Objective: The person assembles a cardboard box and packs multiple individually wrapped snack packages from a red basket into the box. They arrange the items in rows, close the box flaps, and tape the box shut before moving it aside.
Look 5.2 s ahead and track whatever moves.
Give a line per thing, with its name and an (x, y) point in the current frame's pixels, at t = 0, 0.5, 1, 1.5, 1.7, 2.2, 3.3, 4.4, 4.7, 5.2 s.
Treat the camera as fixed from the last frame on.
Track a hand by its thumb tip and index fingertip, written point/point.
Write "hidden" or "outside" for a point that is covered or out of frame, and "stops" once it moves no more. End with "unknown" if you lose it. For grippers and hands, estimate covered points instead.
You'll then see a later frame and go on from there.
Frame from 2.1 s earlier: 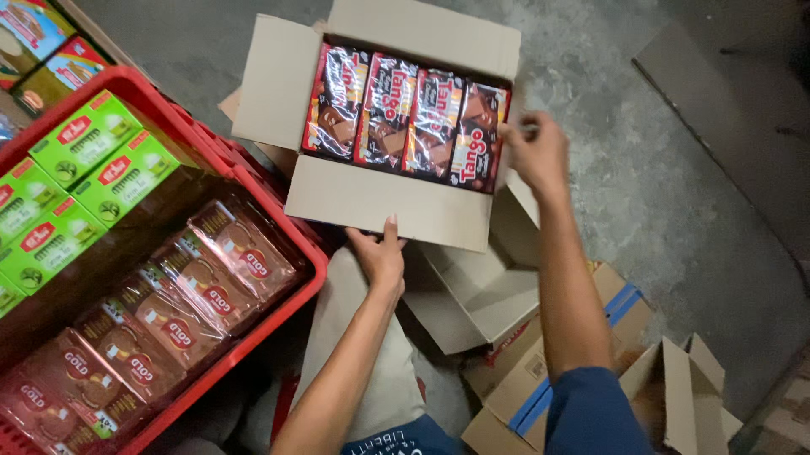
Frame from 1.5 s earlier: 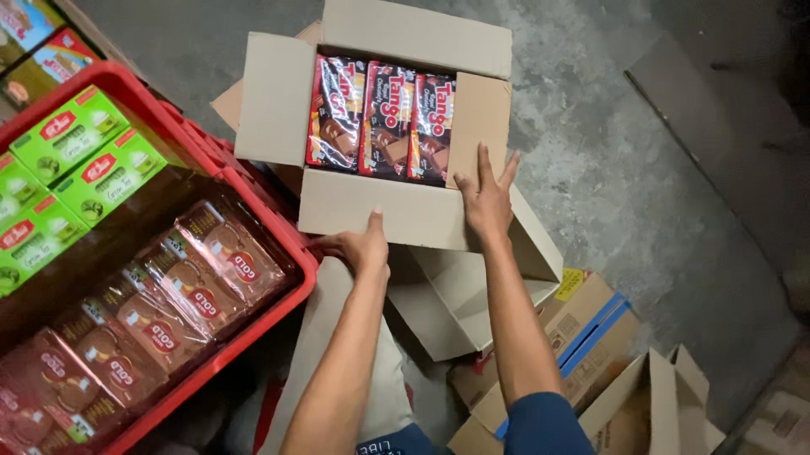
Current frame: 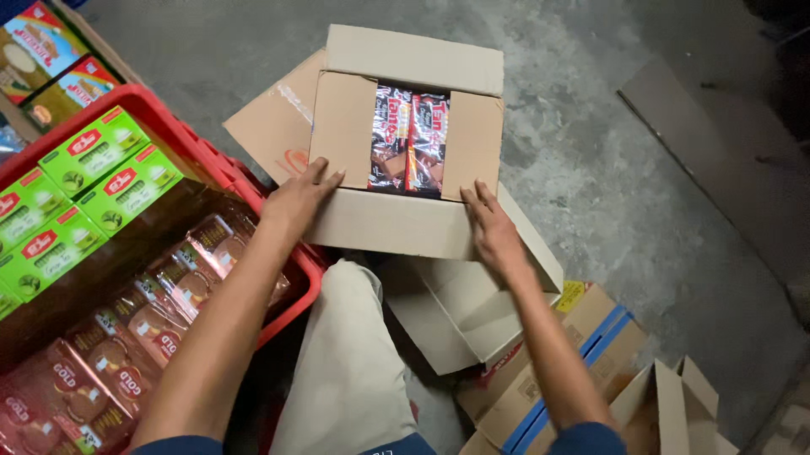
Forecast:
left hand: (303, 209)/(340, 182) (296, 211)/(336, 182) (334, 174)/(312, 144) (396, 191)/(393, 157) (394, 194)/(392, 158) (394, 197)/(393, 161) (329, 124)/(313, 124) (330, 117)/(317, 119) (334, 113)/(321, 113) (355, 114)/(327, 110)
right hand: (473, 218)/(462, 194) (485, 243)/(477, 203) (484, 183)/(514, 171) (468, 146)/(497, 121) (474, 105)/(488, 92) (489, 113)/(479, 121) (463, 142)/(471, 155) (469, 139)/(481, 161) (470, 140)/(482, 159) (482, 149)/(488, 166)

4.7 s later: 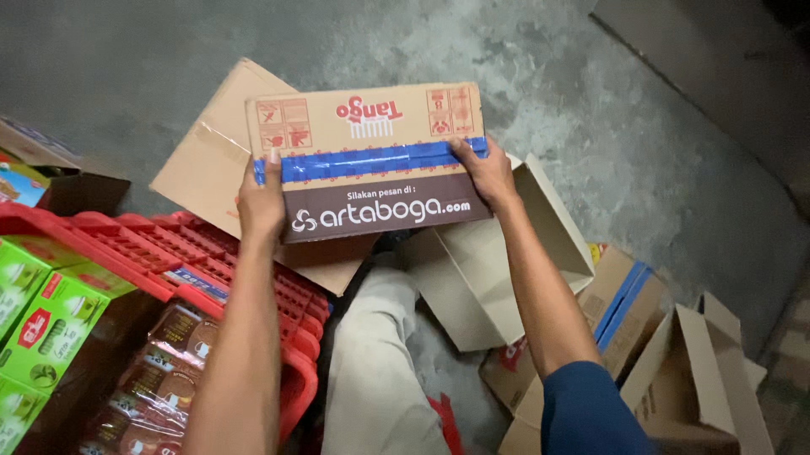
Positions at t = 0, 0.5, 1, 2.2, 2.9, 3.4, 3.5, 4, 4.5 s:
Tango wafer carton with blue tape: (370, 162) (379, 166) (397, 70) (417, 93) (417, 95) (406, 106) stops
empty open carton with pale interior: (487, 263) (487, 263) (487, 263) (487, 263) (487, 263) (487, 263) (487, 263) (513, 239) (510, 230)
left hand: (275, 154)/(260, 151) (300, 149)/(266, 146) (323, 5)/(277, 5) (388, 55)/(375, 46) (398, 90)/(380, 53) (452, 154)/(447, 148) (434, 165)/(430, 150) (312, 216)/(309, 184) (314, 263)/(314, 226)
right hand: (447, 144)/(464, 158) (463, 146)/(473, 163) (486, 90)/(491, 113) (462, 121)/(470, 135) (455, 124)/(471, 143) (480, 105)/(484, 88) (482, 147)/(482, 139) (452, 260)/(450, 247) (451, 252)/(453, 245)

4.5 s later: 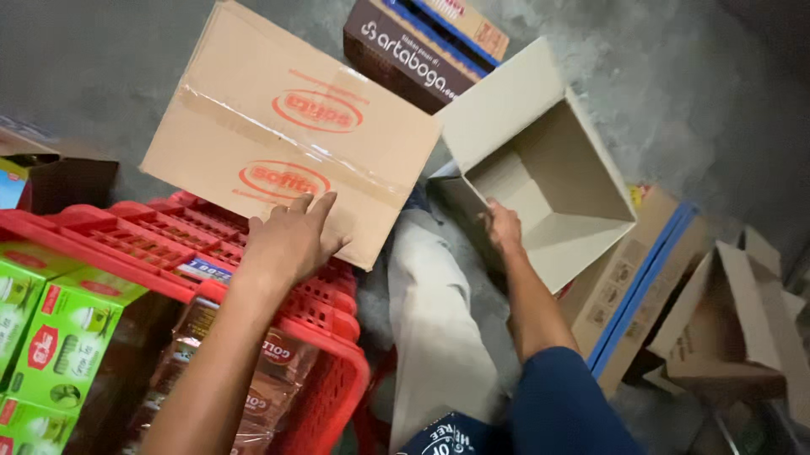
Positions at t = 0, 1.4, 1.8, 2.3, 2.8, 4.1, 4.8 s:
empty open carton with pale interior: (538, 183) (584, 179) (556, 198) (545, 196) (532, 210) stops
long Marie Gold carton with blue tape: (633, 284) (633, 284) (633, 284) (633, 284) (617, 286) (639, 289) (573, 309)
left hand: (341, 246)/(334, 203) (384, 339)/(370, 306) (389, 315)/(365, 289) (501, 312)/(507, 284) (556, 329)/(547, 301) (520, 332)/(510, 312) (590, 372)/(566, 353)
right hand: (479, 214)/(480, 206) (548, 283)/(529, 260) (522, 260)/(510, 244) (499, 243)/(502, 220) (587, 327)/(628, 334) (653, 371)/(668, 353) (551, 376)/(592, 361)

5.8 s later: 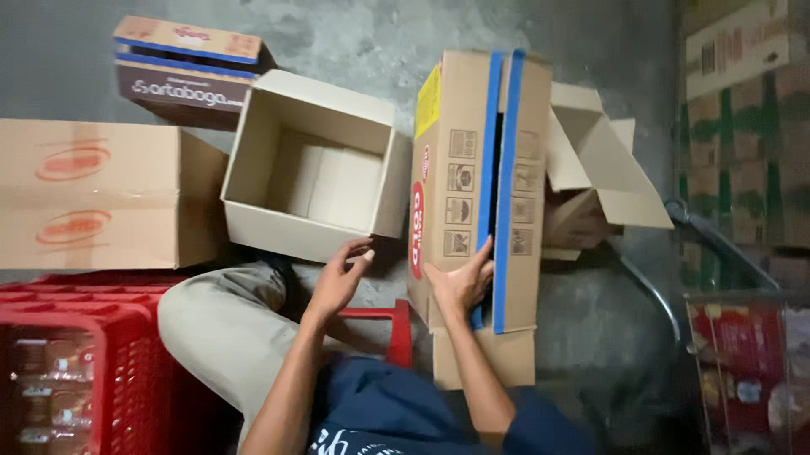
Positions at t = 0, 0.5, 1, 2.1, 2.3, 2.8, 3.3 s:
long Marie Gold carton with blue tape: (481, 196) (180, 126) outside outside outside outside outside
left hand: (375, 255)/(373, 244) (196, 234)/(176, 196) outside outside (10, 229)/outside (22, 229)/outside (55, 261)/(9, 271)
right hand: (428, 274)/(493, 244) (282, 235)/(305, 126) (84, 275)/outside (79, 133)/outside outside (46, 31)/(51, 22) (94, 114)/(126, 113)

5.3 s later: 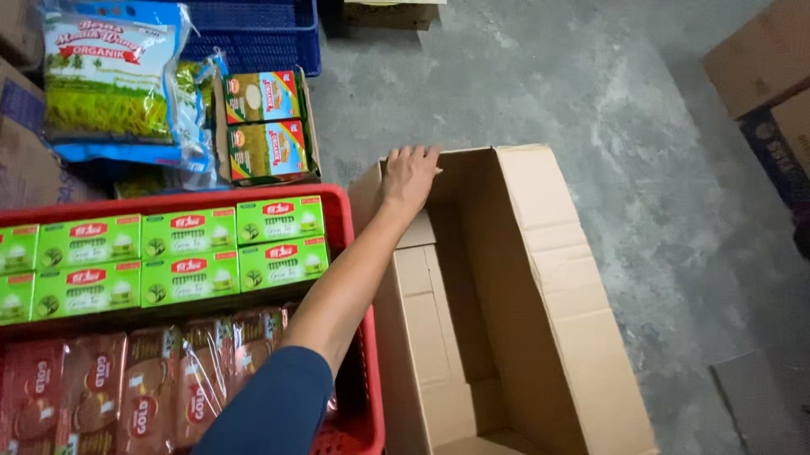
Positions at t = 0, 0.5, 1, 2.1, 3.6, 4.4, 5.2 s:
wrapped bundle of Gold biscuit packs: (259, 341) (259, 341) (259, 341) (259, 341) (259, 341) (278, 356) (282, 356)
left hand: (444, 172)/(437, 156) (448, 156)/(437, 167) (431, 304)/(439, 247) (110, 433)/(104, 436) outside outside outside

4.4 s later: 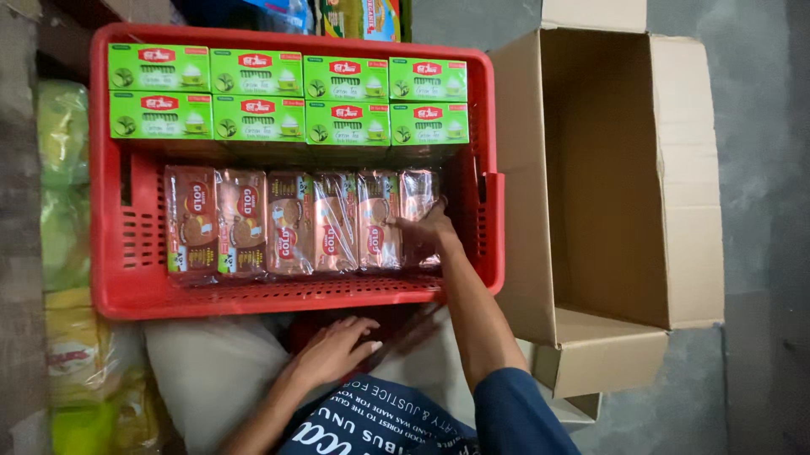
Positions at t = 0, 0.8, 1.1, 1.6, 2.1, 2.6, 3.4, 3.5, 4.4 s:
long Marie Gold carton with blue tape: (605, 190) (605, 190) (605, 190) (605, 190) (605, 190) (605, 190) (597, 210) (600, 209) (606, 215)
wrapped bundle of Gold biscuit packs: (397, 220) (400, 220) (409, 220) (427, 221) (470, 227) (667, 204) (657, 217) (617, 222) (566, 241)
left hand: (376, 350)/(378, 333) (384, 339)/(396, 322) (361, 290)/(366, 268) (389, 225)/(359, 170) (431, 205)/(435, 187) (542, 209)/(553, 189) (551, 243)/(565, 202) (553, 246)/(565, 202) (565, 253)/(567, 216)
right hand: (392, 225)/(446, 202) (413, 224)/(421, 223) (426, 231)/(443, 232) (450, 250)/(466, 206) (519, 256)/(540, 201) (713, 242)/(659, 234) (633, 252)/(694, 181) (605, 271)/(649, 185) (562, 249)/(560, 207)

